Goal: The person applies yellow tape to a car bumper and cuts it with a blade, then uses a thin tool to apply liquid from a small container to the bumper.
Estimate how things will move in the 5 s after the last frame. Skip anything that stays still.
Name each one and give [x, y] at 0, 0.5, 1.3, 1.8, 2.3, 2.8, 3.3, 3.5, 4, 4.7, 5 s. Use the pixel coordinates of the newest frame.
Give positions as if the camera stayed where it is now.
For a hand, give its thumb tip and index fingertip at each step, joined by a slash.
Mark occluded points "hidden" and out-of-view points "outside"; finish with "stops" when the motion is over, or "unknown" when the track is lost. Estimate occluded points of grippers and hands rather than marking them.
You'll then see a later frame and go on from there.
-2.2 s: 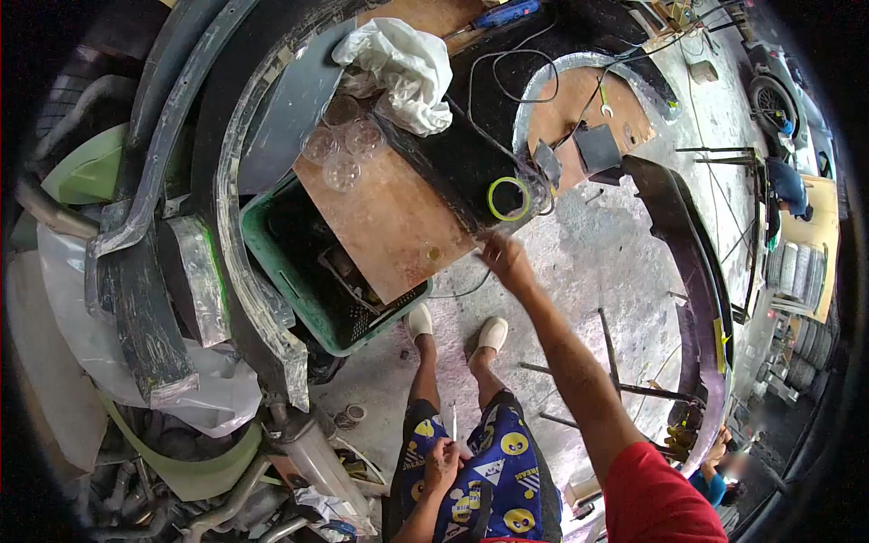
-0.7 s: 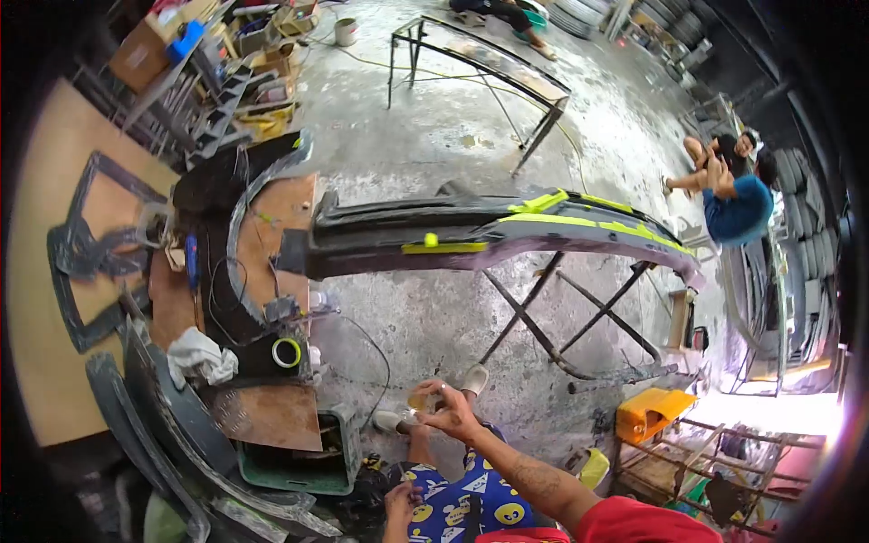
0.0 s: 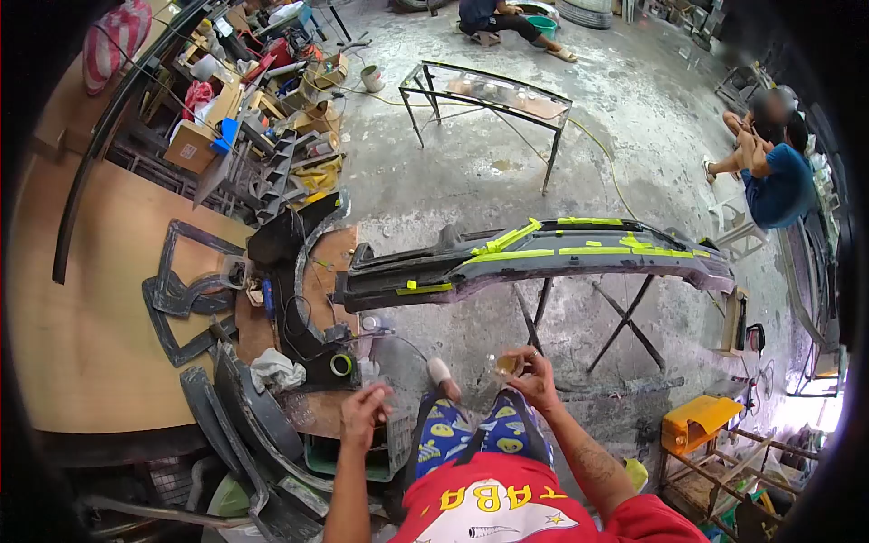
small clear plastic cup: [504, 365] [502, 326] [473, 282] [464, 272] [446, 274] [460, 285] [462, 296] stops
thin metal blade tool: hidden [347, 222] [405, 255] [431, 252] [426, 260] stops
left hand: [382, 391]/[383, 382] [347, 241]/[354, 226] [376, 240]/[389, 245] [414, 239]/[422, 245] [413, 244]/[420, 251] [409, 240]/[417, 247] [406, 243]/[414, 249] stops
right hand: [502, 372]/[508, 354] [495, 340]/[512, 325] [472, 300]/[480, 284] [462, 289]/[473, 275] [448, 290]/[459, 278] [456, 299]/[470, 291] [457, 308]/[473, 301] stops

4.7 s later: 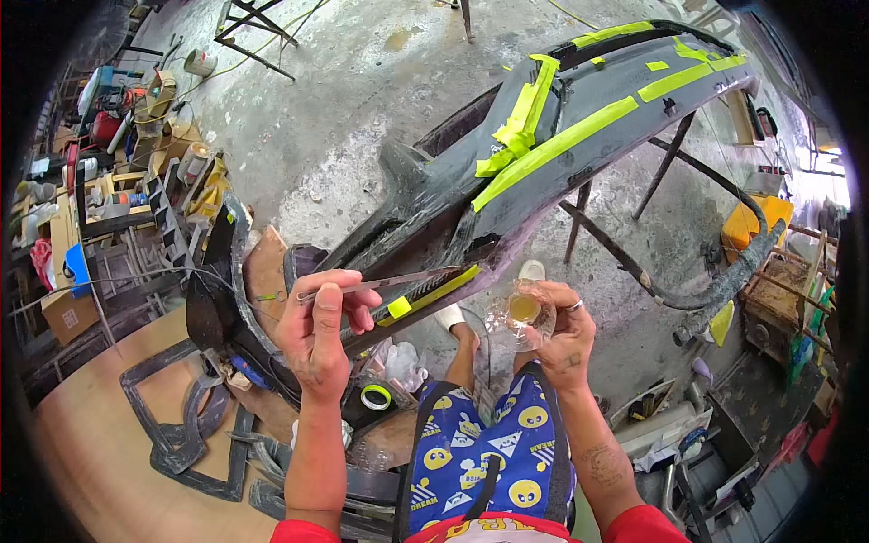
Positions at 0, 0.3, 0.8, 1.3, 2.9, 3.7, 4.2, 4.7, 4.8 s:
small clear plastic cup: [521, 312] [521, 313] [516, 312] [499, 320] [515, 308] stops
thin metal blade tool: [382, 282] [382, 283] [370, 279] [413, 326] [388, 276] stops
left hand: [325, 284]/[350, 273] [326, 286]/[349, 273] [297, 281]/[327, 269] [365, 321]/[388, 313] [327, 276]/[354, 264] [329, 280]/[354, 271] [332, 275]/[354, 268] stops
right hand: [517, 324]/[533, 294] [515, 324]/[533, 292] [512, 323]/[527, 293] [499, 327]/[516, 300] [511, 321]/[526, 290] stops

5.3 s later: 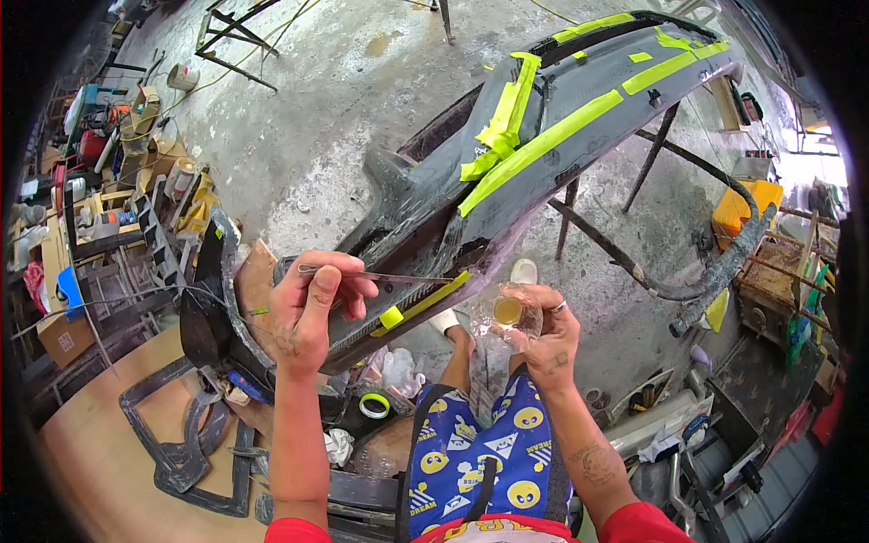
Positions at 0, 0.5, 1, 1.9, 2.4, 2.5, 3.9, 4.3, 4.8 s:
left hand: [327, 265]/[350, 261] [319, 251]/[344, 249] [326, 255]/[350, 252] [325, 247]/[351, 245] [318, 245]/[343, 246] [324, 246]/[348, 245] [306, 268]/[335, 263] [318, 266]/[345, 258] [318, 265]/[344, 259]

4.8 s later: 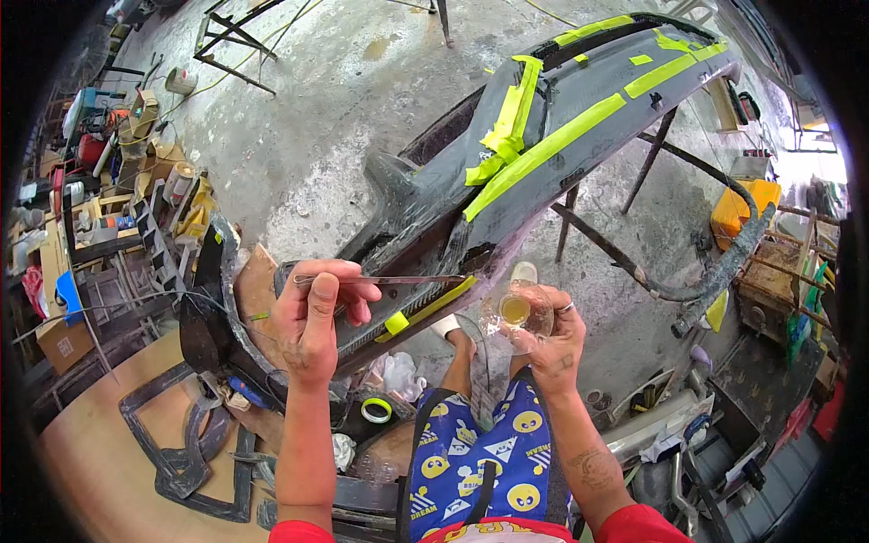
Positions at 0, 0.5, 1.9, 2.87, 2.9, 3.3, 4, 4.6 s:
small clear plastic cup: [516, 312] [515, 314] [513, 314] [511, 316] [511, 316] [509, 316] [508, 315] [478, 395]
thin metal blade tool: [382, 280] [378, 282] [372, 273] [381, 255] [380, 255] [372, 264] [357, 271] [267, 433]
left hand: [323, 273]/[350, 266] [322, 275]/[347, 268] [315, 265]/[342, 259] [321, 238]/[349, 237] [320, 237]/[349, 236] [314, 246]/[342, 246] [299, 254]/[329, 253] [242, 435]/[255, 422]
right hand: [504, 330]/[524, 295] [504, 330]/[523, 298] [506, 329]/[521, 297] [503, 331]/[519, 298] [503, 331]/[518, 298] [503, 331]/[519, 299] [499, 330]/[516, 297] [483, 400]/[480, 370]

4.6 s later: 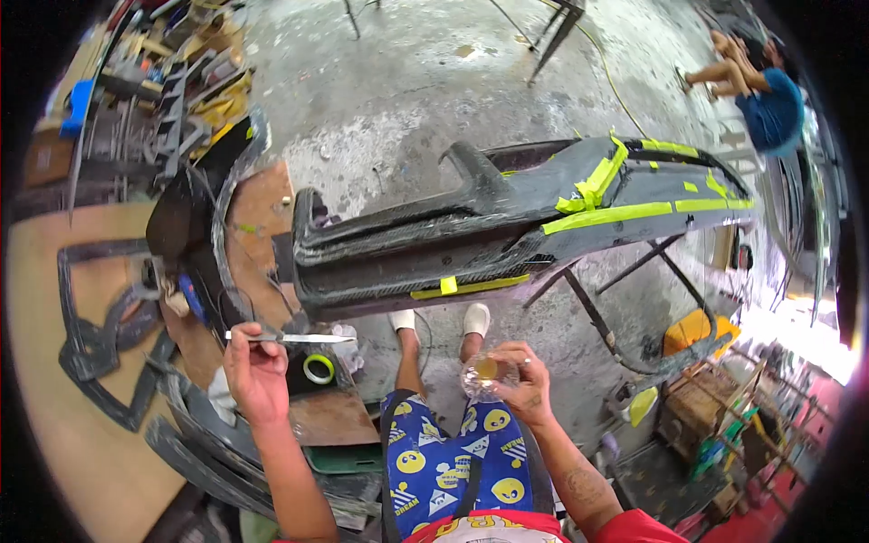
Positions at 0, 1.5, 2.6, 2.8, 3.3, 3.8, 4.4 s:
small clear plastic cup: [486, 375] [351, 419] [353, 410] stops
thin metal blade tool: [291, 338] [343, 445] [363, 426] stops
roll of yellow tape: [320, 368] [320, 368] [320, 364] [326, 380] [445, 401] [498, 381] [514, 364]
left hand: [231, 333]/[252, 325] [326, 443]/[335, 443] [313, 367]/[315, 378] [321, 385]/[319, 393] [435, 403]/[426, 415] [475, 395]/[476, 375] [482, 378]/[482, 359]
right hand: [486, 381]/[494, 354] [351, 418]/[343, 410] [382, 405]/[365, 390] [388, 409]/[372, 392] [453, 430]/[456, 419] [496, 415]/[493, 401] [508, 395]/[506, 382]

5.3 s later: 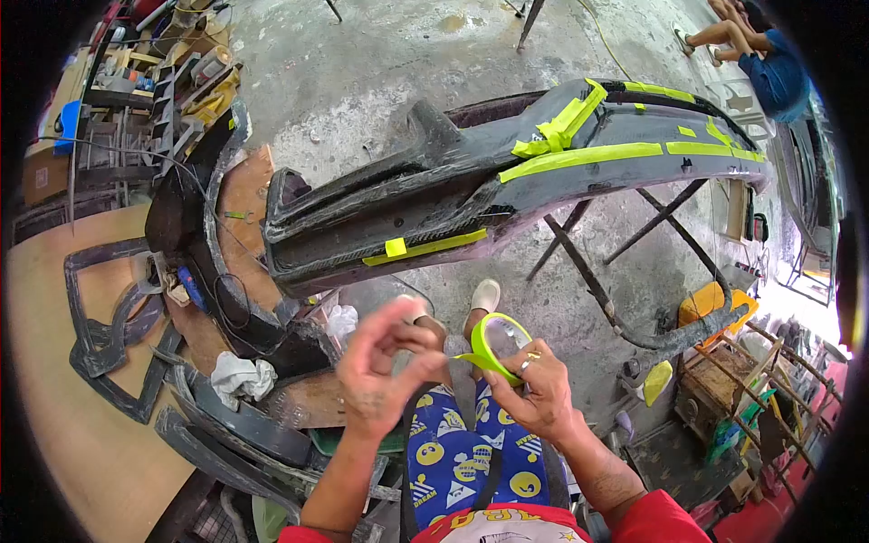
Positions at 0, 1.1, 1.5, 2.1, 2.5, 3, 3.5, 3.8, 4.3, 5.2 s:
roll of yellow tape: [502, 348] [495, 391] [526, 396] [458, 312] [451, 295] [456, 279] [454, 276] [454, 278] [451, 285] [461, 272]
short strip of yellow tape: [466, 358] [458, 421] [293, 325] [465, 242] [474, 241] [480, 238] [482, 233] [464, 249] [467, 250] [469, 241]
left hand: [438, 352]/[412, 306] [443, 422]/[441, 415] [276, 326]/[271, 327] [449, 244]/[449, 232] [459, 242]/[461, 233] [464, 238]/[465, 227] [464, 231]/[462, 223] [462, 236]/[462, 226] [465, 239]/[472, 228] [470, 235]/[475, 224]
right hand: [491, 376]/[495, 369] [484, 429]/[495, 423] [520, 405]/[539, 404] [465, 282]/[486, 232] [463, 260]/[465, 239] [468, 246]/[468, 229] [470, 245]/[468, 229] [468, 250]/[469, 231] [463, 262]/[468, 232] [470, 244]/[470, 229]

